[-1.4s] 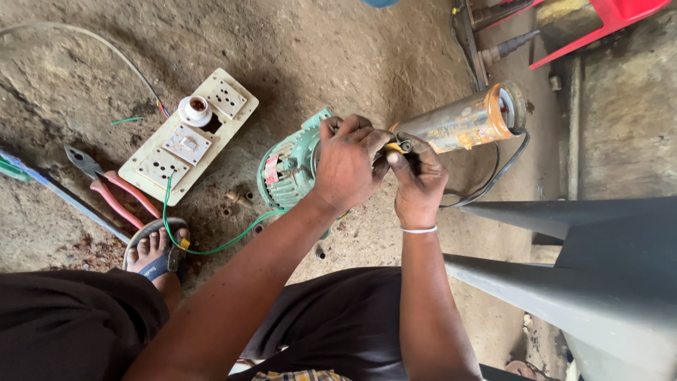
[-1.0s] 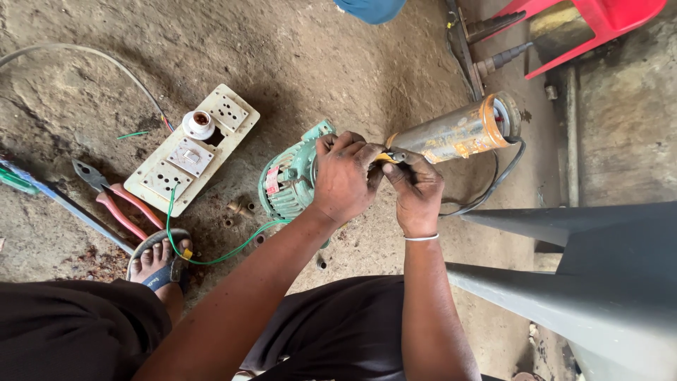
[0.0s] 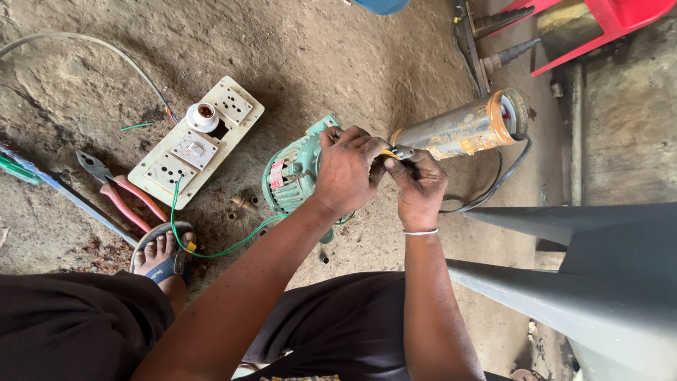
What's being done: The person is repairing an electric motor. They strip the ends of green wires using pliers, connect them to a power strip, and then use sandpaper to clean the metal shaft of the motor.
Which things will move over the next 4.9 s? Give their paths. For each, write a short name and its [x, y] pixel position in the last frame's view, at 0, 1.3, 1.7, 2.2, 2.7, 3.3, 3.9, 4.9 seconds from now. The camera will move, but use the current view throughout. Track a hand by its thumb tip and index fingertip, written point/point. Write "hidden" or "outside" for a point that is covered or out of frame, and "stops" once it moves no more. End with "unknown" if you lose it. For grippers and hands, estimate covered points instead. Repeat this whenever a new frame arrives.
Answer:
yellow-backed sandpaper piece: [388, 153] [398, 150] [390, 151] [381, 154] [371, 156] [361, 163] [352, 166] [354, 167]
left hand: [383, 164]/[383, 148] [388, 161]/[392, 143] [380, 162]/[385, 145] [374, 163]/[377, 147] [363, 168]/[368, 151] [357, 169]/[365, 150] [350, 170]/[354, 153] [353, 168]/[355, 151]
right hand: [387, 162]/[396, 155] [397, 157]/[407, 147] [390, 159]/[398, 149] [381, 161]/[389, 155] [372, 163]/[379, 154] [361, 166]/[368, 159] [351, 168]/[357, 163] [353, 170]/[360, 164]

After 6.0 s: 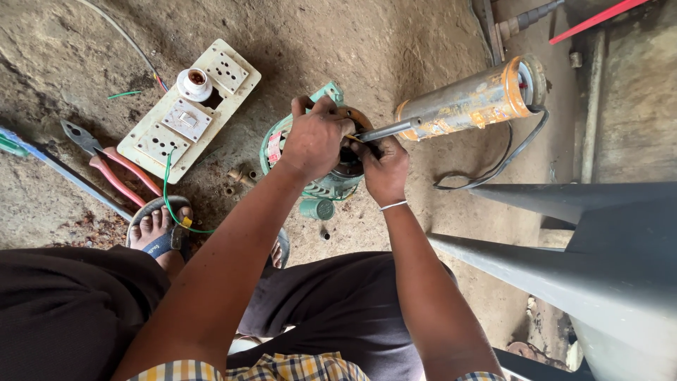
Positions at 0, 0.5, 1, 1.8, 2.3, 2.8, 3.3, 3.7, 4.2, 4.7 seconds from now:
yellow-backed sandpaper piece: [353, 139] [354, 138] [357, 138] [359, 137] [360, 136] [364, 135] [367, 135] [372, 135] [376, 132] [378, 129]
left hand: [347, 137]/[352, 131] [348, 138]/[354, 129] [351, 139]/[357, 131] [356, 139]/[358, 131] [361, 139]/[361, 127] [357, 138]/[361, 128] [360, 141]/[363, 124] [366, 147]/[370, 126] [365, 137]/[377, 123] [367, 133]/[379, 119]
right hand: [356, 143]/[361, 136] [358, 143]/[362, 137] [359, 143]/[363, 137] [362, 143]/[366, 135] [365, 142]/[369, 132] [366, 141]/[372, 131] [369, 141]/[376, 130] [373, 140]/[379, 131] [378, 139]/[384, 128] [381, 136]/[388, 128]

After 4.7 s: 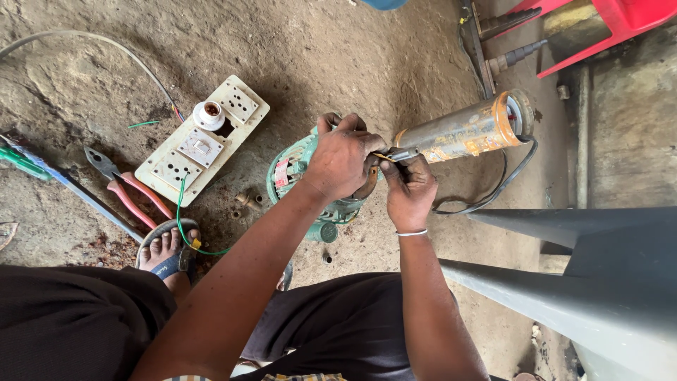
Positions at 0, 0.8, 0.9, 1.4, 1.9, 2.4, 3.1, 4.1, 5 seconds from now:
yellow-backed sandpaper piece: [381, 157] [393, 153] [395, 153] [384, 155] [357, 166] [365, 162] [389, 155] [357, 165] [364, 162]
left hand: [371, 160]/[381, 148] [380, 156]/[392, 145] [383, 155]/[393, 144] [372, 157]/[380, 150] [357, 165]/[359, 154] [360, 165]/[364, 150] [368, 160]/[384, 140] [348, 163]/[358, 151] [354, 163]/[363, 158]
right hand: [383, 163]/[390, 156] [395, 159]/[404, 149] [396, 159]/[406, 148] [386, 161]/[392, 153] [364, 171]/[367, 163] [368, 168]/[373, 160] [387, 161]/[395, 155] [361, 171]/[364, 161] [367, 169]/[370, 159]

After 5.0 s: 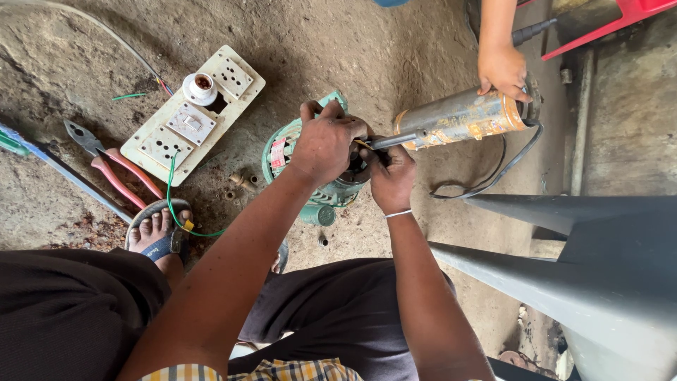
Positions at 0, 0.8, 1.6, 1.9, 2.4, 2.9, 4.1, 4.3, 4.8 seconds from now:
yellow-backed sandpaper piece: [362, 144] [363, 143] [366, 142] [374, 139] [379, 136] [389, 133] [508, 166] [494, 211] [466, 269]
left hand: [352, 144]/[361, 140] [353, 147]/[367, 141] [357, 145]/[365, 139] [361, 143]/[371, 136] [364, 139]/[375, 133] [373, 138]/[385, 130] [477, 204]/[500, 192] [468, 252]/[488, 245] [438, 245]/[447, 237]
right hand: [364, 151]/[368, 141] [364, 150]/[371, 143] [368, 148]/[374, 140] [373, 145]/[381, 139] [377, 143]/[386, 137] [386, 140]/[396, 135] [525, 191]/[517, 156] [518, 214]/[483, 222] [538, 292]/[489, 255]

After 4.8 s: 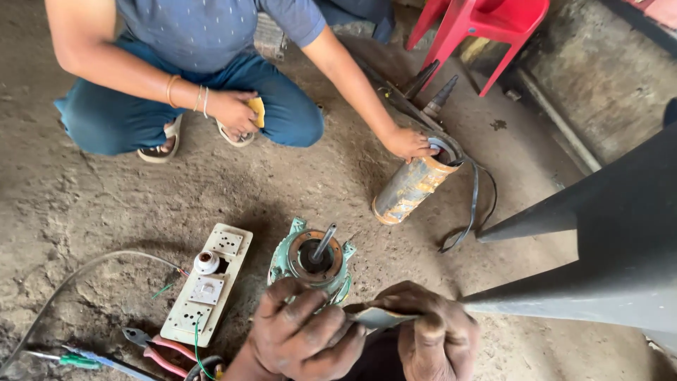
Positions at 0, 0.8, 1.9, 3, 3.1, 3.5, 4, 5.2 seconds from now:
yellow-backed sandpaper piece: [379, 316] [436, 256] [424, 251] [393, 232] [395, 234] [392, 252] [351, 271] [288, 322]
long green wire with yellow tape: [201, 365] [232, 380] [247, 379] [225, 343] [222, 339] [232, 370] stops
left hand: [348, 308]/[345, 299] [202, 324]/[186, 343] [236, 330]/[235, 328] [267, 311]/[262, 303] [265, 306]/[263, 305] [221, 283]/[224, 278] [247, 273]/[252, 259] [285, 323]/[289, 309]
right hand: [440, 311]/[406, 297] [449, 252]/[445, 281] [443, 247]/[435, 279] [395, 233]/[394, 220] [395, 234]/[395, 220] [392, 247]/[392, 237] [348, 267]/[344, 261] [346, 274]/[343, 274]

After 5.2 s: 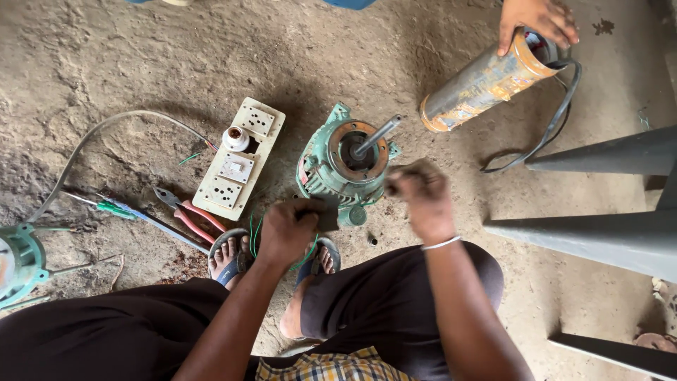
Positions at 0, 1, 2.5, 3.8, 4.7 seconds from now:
yellow-backed sandpaper piece: [320, 215] [375, 178] [373, 175] [378, 180] [374, 171]
left hand: [318, 215]/[322, 202] [362, 189]/[364, 168] [371, 189]/[367, 172] [352, 189]/[375, 163] [356, 182]/[371, 167]
right hand: [392, 178]/[389, 177] [395, 169]/[395, 159] [383, 173]/[381, 171] stops

